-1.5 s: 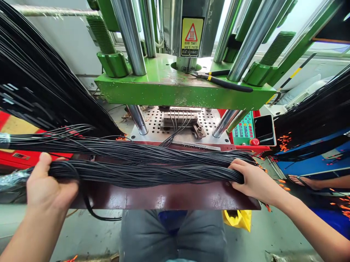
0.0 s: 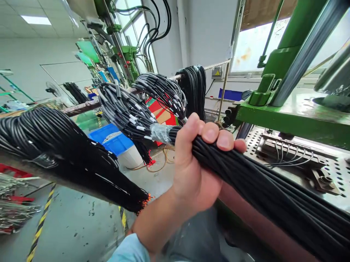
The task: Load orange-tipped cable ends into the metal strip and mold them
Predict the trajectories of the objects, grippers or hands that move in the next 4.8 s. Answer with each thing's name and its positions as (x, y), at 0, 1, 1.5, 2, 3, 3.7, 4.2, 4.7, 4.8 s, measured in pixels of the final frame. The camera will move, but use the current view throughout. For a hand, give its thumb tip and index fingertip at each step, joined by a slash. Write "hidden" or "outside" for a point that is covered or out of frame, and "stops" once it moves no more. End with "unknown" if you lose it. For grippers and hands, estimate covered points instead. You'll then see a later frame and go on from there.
large taped bundle of black cables: (284, 202) (234, 204) (244, 193) (237, 193) (273, 194) (270, 190) (267, 186) (266, 186) (264, 188)
left hand: (190, 111)/(200, 138) (191, 145)/(190, 148) unknown

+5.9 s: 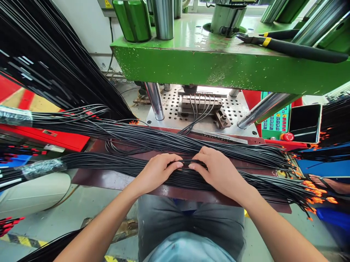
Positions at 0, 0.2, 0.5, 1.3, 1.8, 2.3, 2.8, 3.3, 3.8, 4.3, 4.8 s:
small bunch of orange-tipped cables: hidden hidden hidden (321, 191) (228, 183) (256, 211) (213, 180) (217, 175) (225, 170) (208, 164) (211, 168)
left hand: (181, 164)/(184, 164) (181, 168)/(184, 162) (171, 166)/(177, 163) (183, 158)/(189, 162) (170, 191)/(188, 186) unknown
right hand: (191, 163)/(191, 163) (190, 163)/(190, 163) (227, 173)/(224, 171) (319, 175)/(307, 162) (255, 171)/(251, 174) (238, 196)/(243, 201) (245, 163)/(241, 147) (236, 153)/(223, 149) (244, 148)/(224, 139) (225, 137)/(225, 135) (231, 143)/(237, 153)

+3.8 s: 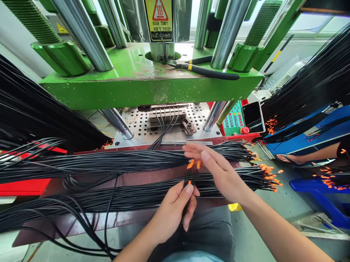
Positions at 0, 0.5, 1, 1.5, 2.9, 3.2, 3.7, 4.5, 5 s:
small bunch of orange-tipped cables: (189, 180) (177, 177) (181, 180) (188, 184) (187, 187) stops
slotted metal strip: (187, 143) (186, 143) (188, 148) (192, 156) (192, 157) (195, 156) (191, 157) (197, 156) (193, 158)
left hand: (193, 184)/(198, 195) (186, 165)/(189, 165) (193, 169)/(191, 171) (201, 175)/(199, 180) (201, 174)/(196, 176) (198, 172)/(194, 178) (196, 170)/(194, 178) (183, 161)/(178, 163) (190, 168)/(188, 170)
right hand: (197, 157)/(182, 151) (194, 144)/(195, 142) (196, 151)/(203, 158) (204, 165)/(194, 163) (204, 166)/(194, 165) (206, 166)/(196, 164) (203, 170)/(194, 164) (206, 164)/(198, 162) (205, 168)/(196, 165)

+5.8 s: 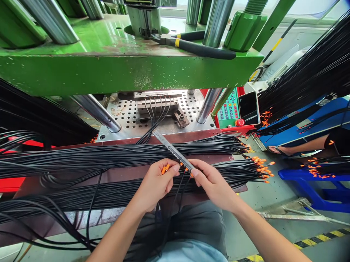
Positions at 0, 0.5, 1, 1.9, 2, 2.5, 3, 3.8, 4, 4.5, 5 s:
slotted metal strip: (178, 155) (188, 151) (186, 154) (189, 152) (189, 152) (186, 154) (183, 157) (183, 156) (183, 156) (181, 157) (180, 159)
left hand: (181, 164)/(181, 170) (158, 151)/(161, 160) (173, 160)/(172, 159) (149, 144)/(158, 151) (145, 143)/(153, 151) (172, 160)/(168, 158) (170, 156)/(169, 161) (163, 162)/(166, 153) (160, 161)/(156, 155) (162, 160)/(162, 155) (165, 158)/(158, 156)
right hand: (192, 168)/(184, 161) (198, 160)/(190, 160) (197, 162)/(188, 160) (199, 160)/(190, 161) (200, 159)/(192, 161) (197, 163)/(189, 162) (194, 166)/(185, 162) (195, 164)/(186, 160) (196, 165)/(187, 162) (195, 166)/(186, 163) (193, 169)/(184, 164)

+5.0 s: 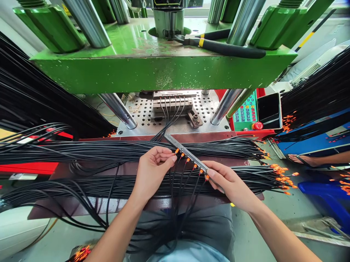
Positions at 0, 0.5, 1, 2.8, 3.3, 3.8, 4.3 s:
small bunch of orange-tipped cables: (184, 182) (185, 179) (185, 177) (191, 173) stops
slotted metal strip: (192, 159) (194, 158) (194, 156) (201, 161) stops
second slotted metal strip: (174, 97) (174, 97) (174, 97) hidden (164, 109) (179, 129) (176, 130)
small bunch of cables with molded orange ends: (170, 121) (170, 121) (170, 121) (166, 115) (104, 130) (114, 129) (120, 126)
left hand: (178, 157)/(171, 154) (180, 153)/(176, 152) (178, 157)/(178, 161) (174, 119)/(174, 129) (128, 137)/(138, 141) (103, 123)/(100, 121) (182, 139)/(191, 135)

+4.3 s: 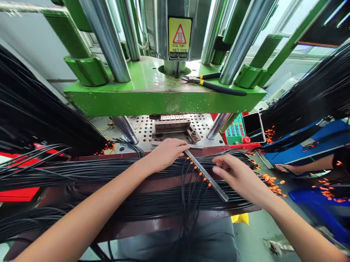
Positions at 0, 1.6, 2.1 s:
small bunch of orange-tipped cables: (192, 189) (180, 145) (184, 149)
slotted metal strip: (205, 174) (172, 120) hidden
left hand: (184, 154)/(192, 150) (158, 116)/(157, 115) (175, 130)/(184, 124)
right hand: (212, 170)/(210, 164) (184, 115)/(185, 117) (185, 124)/(187, 128)

